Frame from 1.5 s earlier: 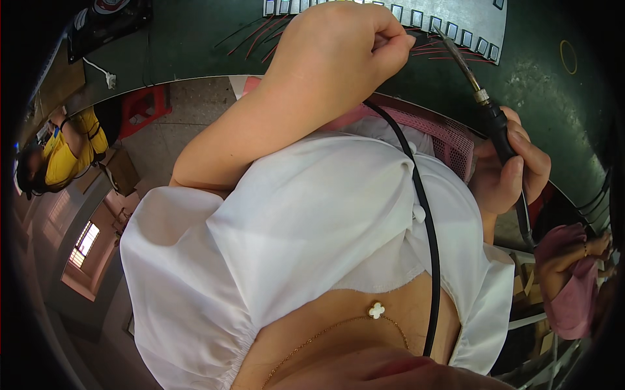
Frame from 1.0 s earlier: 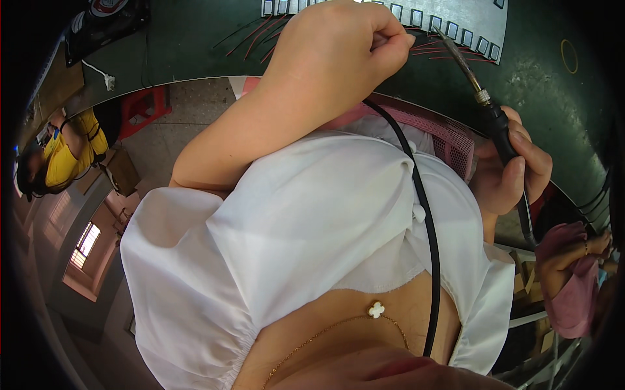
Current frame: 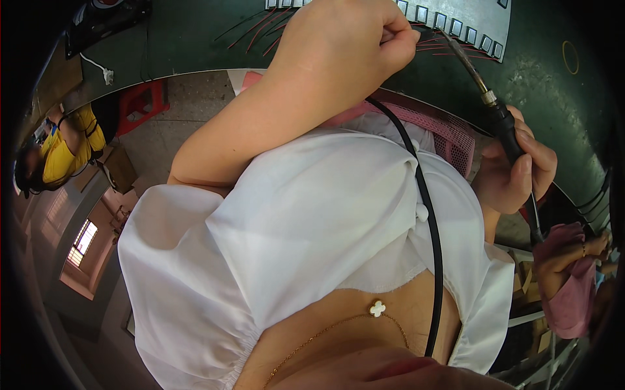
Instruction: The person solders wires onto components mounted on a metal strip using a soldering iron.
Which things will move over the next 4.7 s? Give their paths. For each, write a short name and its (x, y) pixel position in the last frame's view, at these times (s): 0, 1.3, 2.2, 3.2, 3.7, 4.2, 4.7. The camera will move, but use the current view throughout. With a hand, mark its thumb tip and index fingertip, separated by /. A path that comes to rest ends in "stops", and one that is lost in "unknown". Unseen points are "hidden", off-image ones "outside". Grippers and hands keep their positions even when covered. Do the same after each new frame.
soldering iron with black handle: (495, 110) (526, 121) (510, 117) (499, 110) (508, 112) (508, 111) (524, 121)
left hand: (404, 35)/(390, 40) (273, 28)/(271, 25) (427, 37)/(411, 42) (421, 35)/(406, 38) (418, 33)/(403, 36) (423, 32)/(404, 33) (413, 35)/(397, 36)
right hand: (528, 162)/(523, 130) (551, 174)/(549, 140) (538, 169)/(535, 136) (532, 162)/(527, 131) (537, 166)/(534, 132) (535, 163)/(534, 130) (547, 175)/(546, 139)

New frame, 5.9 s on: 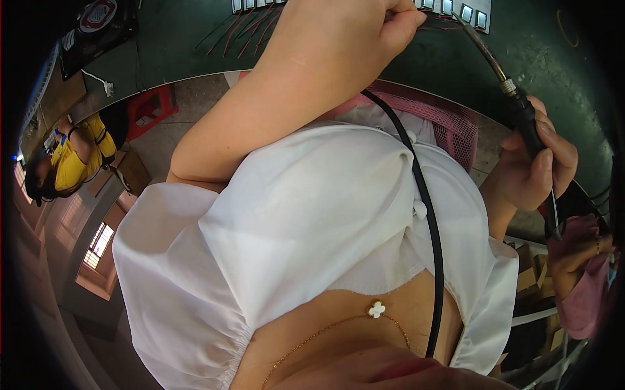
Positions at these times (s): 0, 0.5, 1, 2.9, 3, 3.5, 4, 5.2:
soldering iron with black handle: (515, 99) (510, 98) (505, 97) hidden hidden hidden (509, 104) (528, 114)

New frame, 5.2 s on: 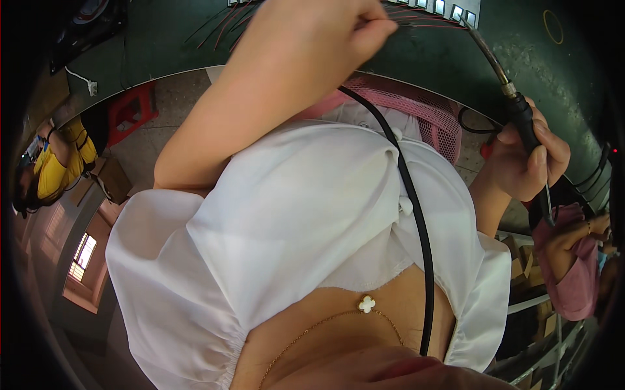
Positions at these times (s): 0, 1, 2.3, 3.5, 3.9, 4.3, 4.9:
soldering iron with black handle: (515, 101) (512, 100) (512, 100) (530, 118) (524, 112) (530, 113) (545, 127)
left hand: (381, 26)/(367, 30) (418, 14)/(399, 17) (423, 15)/(401, 16) (466, 35)/(444, 34) (458, 31)/(433, 32) (458, 31)/(435, 30) (450, 23)/(436, 29)
right hand: (541, 157)/(540, 122) (537, 152)/(537, 122) (538, 153)/(538, 120) (549, 168)/(551, 140) (547, 163)/(548, 134) (550, 164)/(551, 132) (562, 179)/(565, 146)

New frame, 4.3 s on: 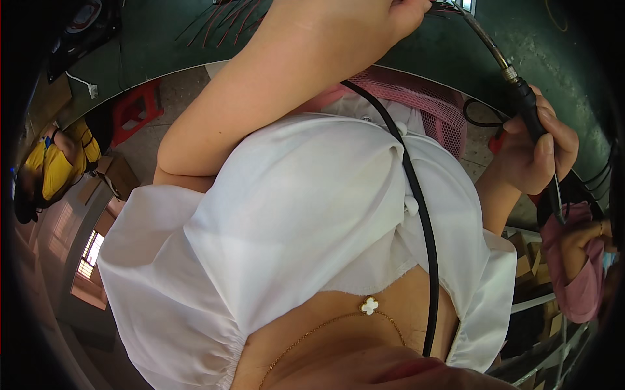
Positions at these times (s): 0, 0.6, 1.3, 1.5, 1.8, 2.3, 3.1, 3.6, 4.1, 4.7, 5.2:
soldering iron with black handle: (518, 86) (537, 102) (528, 92) (523, 85) (519, 82) (517, 80) (509, 75) (504, 73) (511, 74) (526, 68) outside
metal strip with two rows of components: (457, 3) (457, 3) (457, 3) (457, 3) (457, 3) (457, 3) (457, 3) (457, 3) (457, 3) (457, 3) outside
left hand: (420, 1)/(398, 5) outside/(391, 0) (433, 2)/(411, 3) outside/(403, 0) outside outside outside outside outside outside outside
right hand: (546, 142)/(544, 105) (561, 160)/(561, 122) (556, 150)/(553, 112) (553, 147)/(549, 107) (551, 144)/(545, 103) (550, 141)/(543, 101) (542, 133)/(538, 94) (538, 130)/(533, 93) (545, 134)/(541, 95) (555, 131)/(551, 94) (544, 47)/(523, 15)

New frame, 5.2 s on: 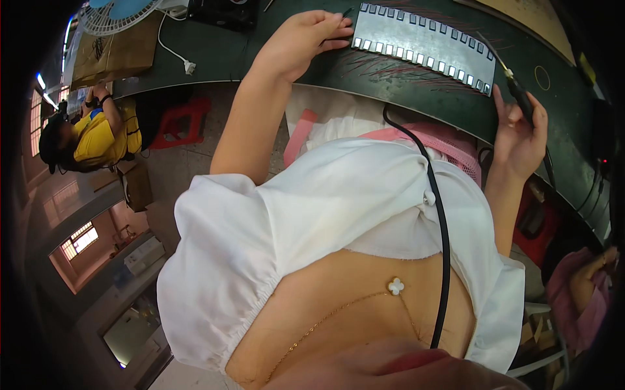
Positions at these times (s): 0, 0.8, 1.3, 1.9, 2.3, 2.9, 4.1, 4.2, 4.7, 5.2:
soldering iron with black handle: (514, 85) (555, 122) (563, 143) (520, 108) (451, 95) (439, 93) (437, 92) (440, 92) (434, 93) (450, 94)
metal strip with two rows of components: (428, 43) (431, 34) (433, 28) (452, 52) stops
left hand: (336, 12)/(344, 21) outside (501, 43)/(497, 34) (380, 59)/(371, 65) (376, 66)/(368, 71) (375, 65)/(367, 68) (375, 64)/(366, 68) (373, 65)/(366, 69) (373, 62)/(366, 68) (366, 64)/(359, 69)
right hand: (538, 112)/(526, 95) (564, 151)/(559, 129) (566, 169)/(564, 150) (543, 146)/(535, 122) (476, 118)/(473, 99) (464, 116)/(461, 97) (462, 114)/(459, 95) (464, 116)/(460, 96) (459, 114)/(456, 95) (476, 118)/(471, 98)

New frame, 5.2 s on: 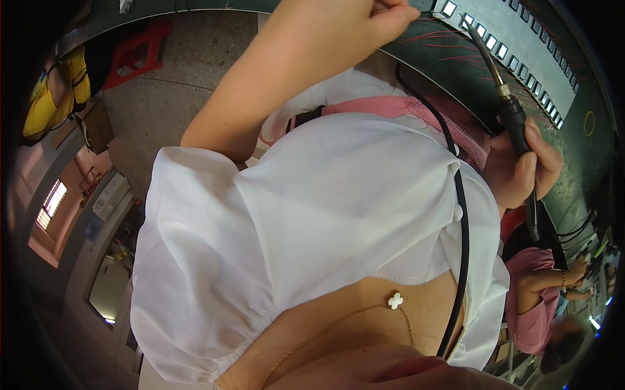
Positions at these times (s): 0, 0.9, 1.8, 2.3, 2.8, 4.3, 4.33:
soldering iron with black handle: (509, 103) (509, 113) (506, 113) (511, 115) (509, 114) (520, 126) (518, 124)
left hand: (406, 9)/(389, 11) (434, 28)/(417, 28) unknown
right hand: (529, 158)/(532, 125) (527, 164)/(531, 134) (526, 161)/(528, 133) (530, 163)/(532, 134) (529, 159)/(530, 132) (538, 177)/(539, 145) (537, 176)/(538, 144)

